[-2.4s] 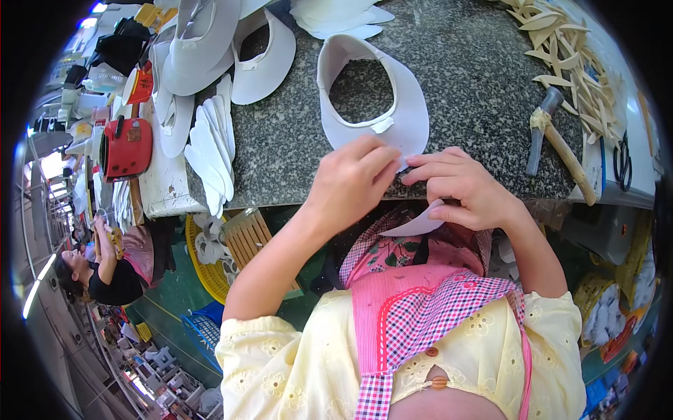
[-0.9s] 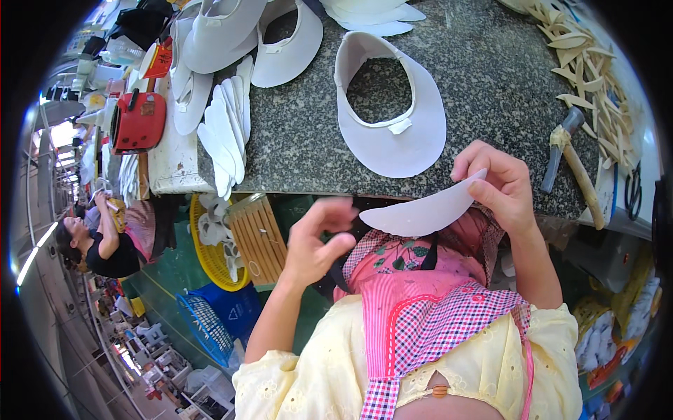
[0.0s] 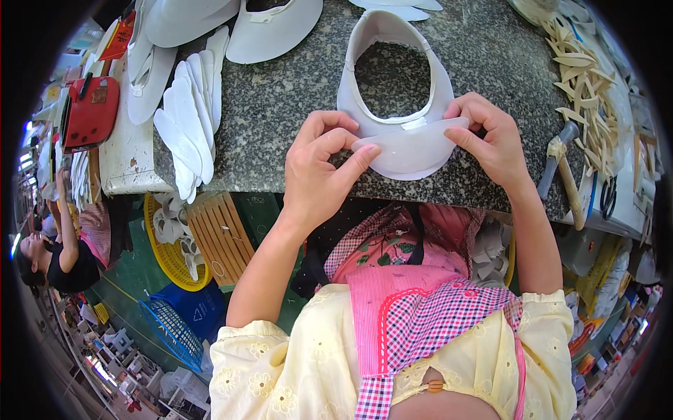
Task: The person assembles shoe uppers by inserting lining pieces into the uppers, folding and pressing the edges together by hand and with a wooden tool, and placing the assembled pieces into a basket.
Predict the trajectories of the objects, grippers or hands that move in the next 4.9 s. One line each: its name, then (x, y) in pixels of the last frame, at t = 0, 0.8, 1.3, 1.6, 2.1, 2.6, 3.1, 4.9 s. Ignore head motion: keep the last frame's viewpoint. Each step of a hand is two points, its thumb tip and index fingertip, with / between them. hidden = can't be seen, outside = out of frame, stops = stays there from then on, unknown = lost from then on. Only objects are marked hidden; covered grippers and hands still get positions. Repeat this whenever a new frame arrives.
white shoe upper with rhinestone bow: (395, 110) (396, 109) (398, 110) (401, 106) (447, 122) (464, 216) (437, 90) (440, 83)
white crescent-shaped toe stiffener: (410, 147) (402, 148) (406, 148) (412, 146) (451, 176) hidden hidden hidden
left hand: (372, 153)/(359, 149) (395, 215)/(394, 160) (387, 224)/(394, 163) (388, 187)/(397, 138) (400, 171)/(397, 154) (434, 297)/(489, 252) (387, 66)/outside outside/(349, 10)
right hand: (448, 132)/(455, 126) (444, 130)/(462, 129) (458, 122)/(476, 118) (455, 136)/(466, 134) (479, 148)/(458, 113) (477, 175)/(481, 165) (498, 146)/(521, 106) (534, 94)/(508, 71)

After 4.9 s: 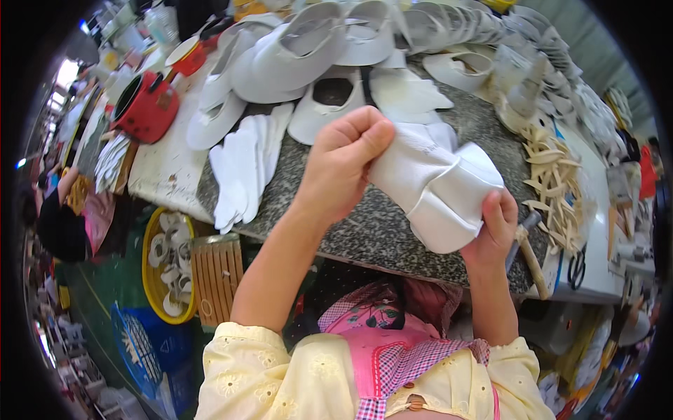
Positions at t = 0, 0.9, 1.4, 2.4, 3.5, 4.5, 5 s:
white shoe upper with rhinestone bow: (436, 187) (435, 173) (437, 181) (449, 207) (459, 226) (444, 192) (444, 192)
long white heel stiffener strip: hidden hidden hidden hidden hidden (236, 177) (191, 160)
left hand: (394, 122)/(397, 134) (413, 193)/(405, 168) (423, 229)/(415, 185) (391, 251)/(401, 232) (383, 246)/(407, 234) (257, 212)/(247, 199) (172, 171)/(180, 174)
right hand: (495, 194)/(480, 180) (434, 226)/(441, 193) (443, 239)/(442, 200) (417, 253)/(411, 235) (423, 264)/(424, 243) (474, 212)/(507, 181) (283, 224)/(261, 188)

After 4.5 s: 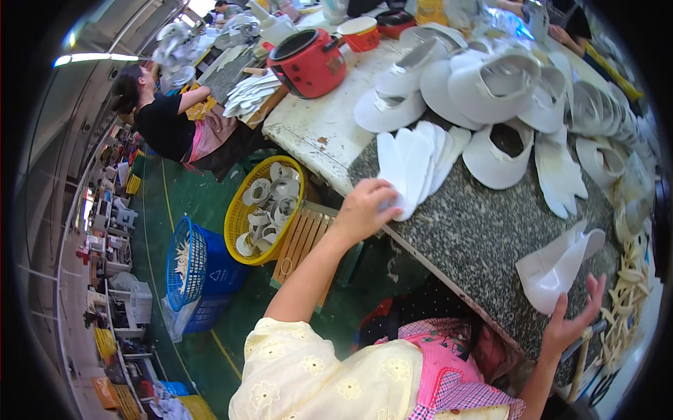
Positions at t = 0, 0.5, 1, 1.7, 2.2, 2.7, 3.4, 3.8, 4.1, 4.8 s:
long white heel stiffener strip: (391, 170) (358, 135) (285, 38) hidden hidden (279, 65) (284, 46) (510, 83) (602, 218) (596, 294)
left hand: (398, 210)/(394, 195) (335, 136)/(340, 142) (270, 36)/(269, 31) (310, 55)/(305, 52) (304, 56)/(305, 57) (267, 68)/(270, 70) (285, 45)/(288, 42) (496, 74)/(496, 82) (580, 241)/(572, 246) (567, 333)/(562, 336)
right hand: (567, 292)/(599, 277) (414, 231)/(412, 191) (417, 221)/(415, 188) (417, 223)/(414, 194) (418, 220)/(414, 193) (425, 206)/(420, 188) (451, 240)/(448, 219) (530, 181)/(563, 136) (598, 228)/(618, 207) (574, 302)/(586, 300)

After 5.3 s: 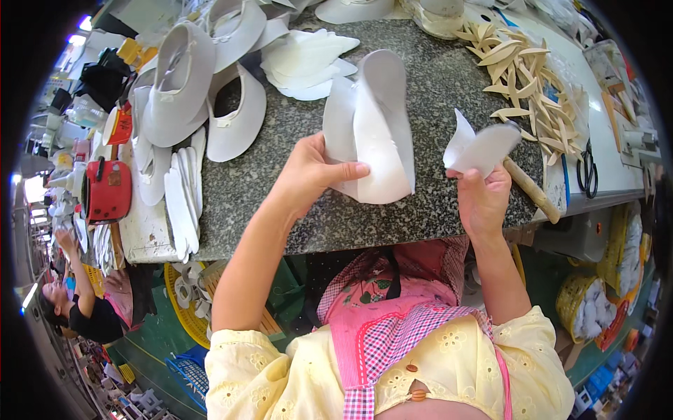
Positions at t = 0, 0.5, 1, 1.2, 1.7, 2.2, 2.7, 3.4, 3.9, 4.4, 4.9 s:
white shoe upper with rhinestone bow: (370, 131) (370, 174) (351, 186) (352, 191) (360, 193) (366, 173) (372, 150) (372, 138) (368, 154) (365, 138) (370, 140)
long white heel stiffener strip: (478, 149) (458, 193) hidden hidden hidden hidden hidden (382, 178) (386, 209) (386, 187) (388, 165)
left hand: (369, 167)/(359, 136) (321, 198)/(328, 168) (322, 206)/(336, 180) (314, 206)/(325, 196) (316, 207)/(323, 184) (325, 192)/(331, 174) (333, 203)/(346, 168) (341, 207)/(359, 182) (355, 208)/(378, 172) (360, 207)/(372, 182) (353, 216)/(375, 192)
right hand: (464, 173)/(464, 152) (429, 192)/(436, 170) (384, 194)/(374, 180) (376, 196)/(371, 180) (366, 192)/(368, 176) (365, 194)/(368, 181) (375, 190)/(377, 173) (385, 167)/(402, 142) (384, 179)/(400, 153) (387, 163)/(401, 150) (394, 152)/(409, 142)

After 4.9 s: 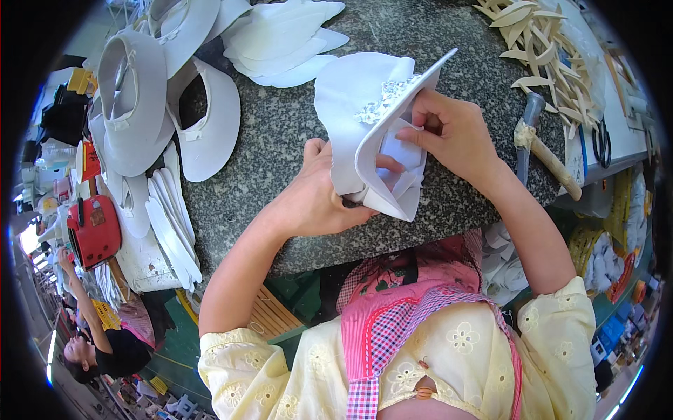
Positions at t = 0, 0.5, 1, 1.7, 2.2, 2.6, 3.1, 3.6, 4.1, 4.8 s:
white shoe upper with rhinestone bow: (376, 124) (390, 125) (432, 129) (352, 179) (318, 108) (339, 120) (312, 151) (302, 169) (304, 175) (284, 160)
long white heel stiffener strip: (402, 152) (411, 181) hidden hidden (347, 143) (338, 154) (325, 170) (327, 182) (330, 187) (312, 196)
left hand: (368, 216)/(390, 186) (364, 214)/(382, 179) (386, 248)/(398, 224) (355, 224)/(359, 195) (368, 195)/(361, 187) (361, 191)/(361, 176) (326, 220)/(340, 198) (331, 225)/(338, 202) (320, 228)/(328, 202) (324, 240)/(322, 234)
right hand: (406, 136)/(423, 123) (432, 156)/(433, 145) (430, 198)/(422, 182) (342, 190)/(311, 161) (335, 106)/(344, 94) (363, 148)/(357, 130) (365, 166)/(346, 157) (364, 183)/(363, 176) (358, 180)/(353, 171) (345, 192)/(346, 185)

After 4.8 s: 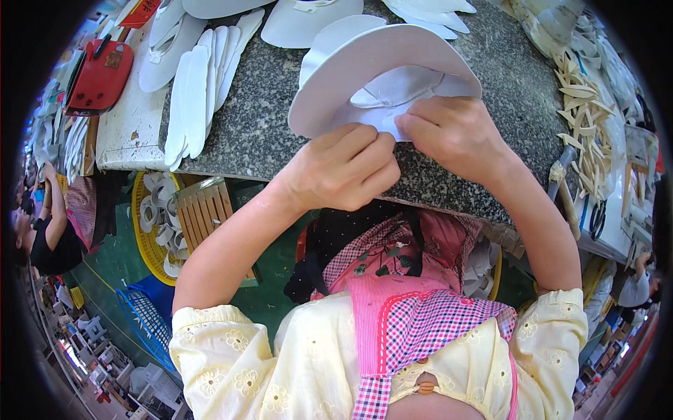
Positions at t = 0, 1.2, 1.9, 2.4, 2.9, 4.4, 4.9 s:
white shoe upper with rhinestone bow: (381, 76) (405, 78) (435, 80) (420, 84) (387, 102) (435, 41) (506, 85)
long white heel stiffener strip: (385, 121) hidden (430, 107) (412, 115) (400, 131) hidden hidden
left hand: (371, 169)/(378, 158) (404, 144)/(413, 122) (407, 162)/(406, 154) (398, 165)/(404, 150) (386, 170)/(405, 142) (402, 107)/(436, 90) (535, 120)/(502, 66)
right hand: (413, 134)/(419, 129) (430, 103)/(434, 97) (445, 122)/(443, 110) (431, 144)/(428, 124) (421, 152)/(419, 136) (454, 123)/(447, 108) (544, 126)/(523, 84)

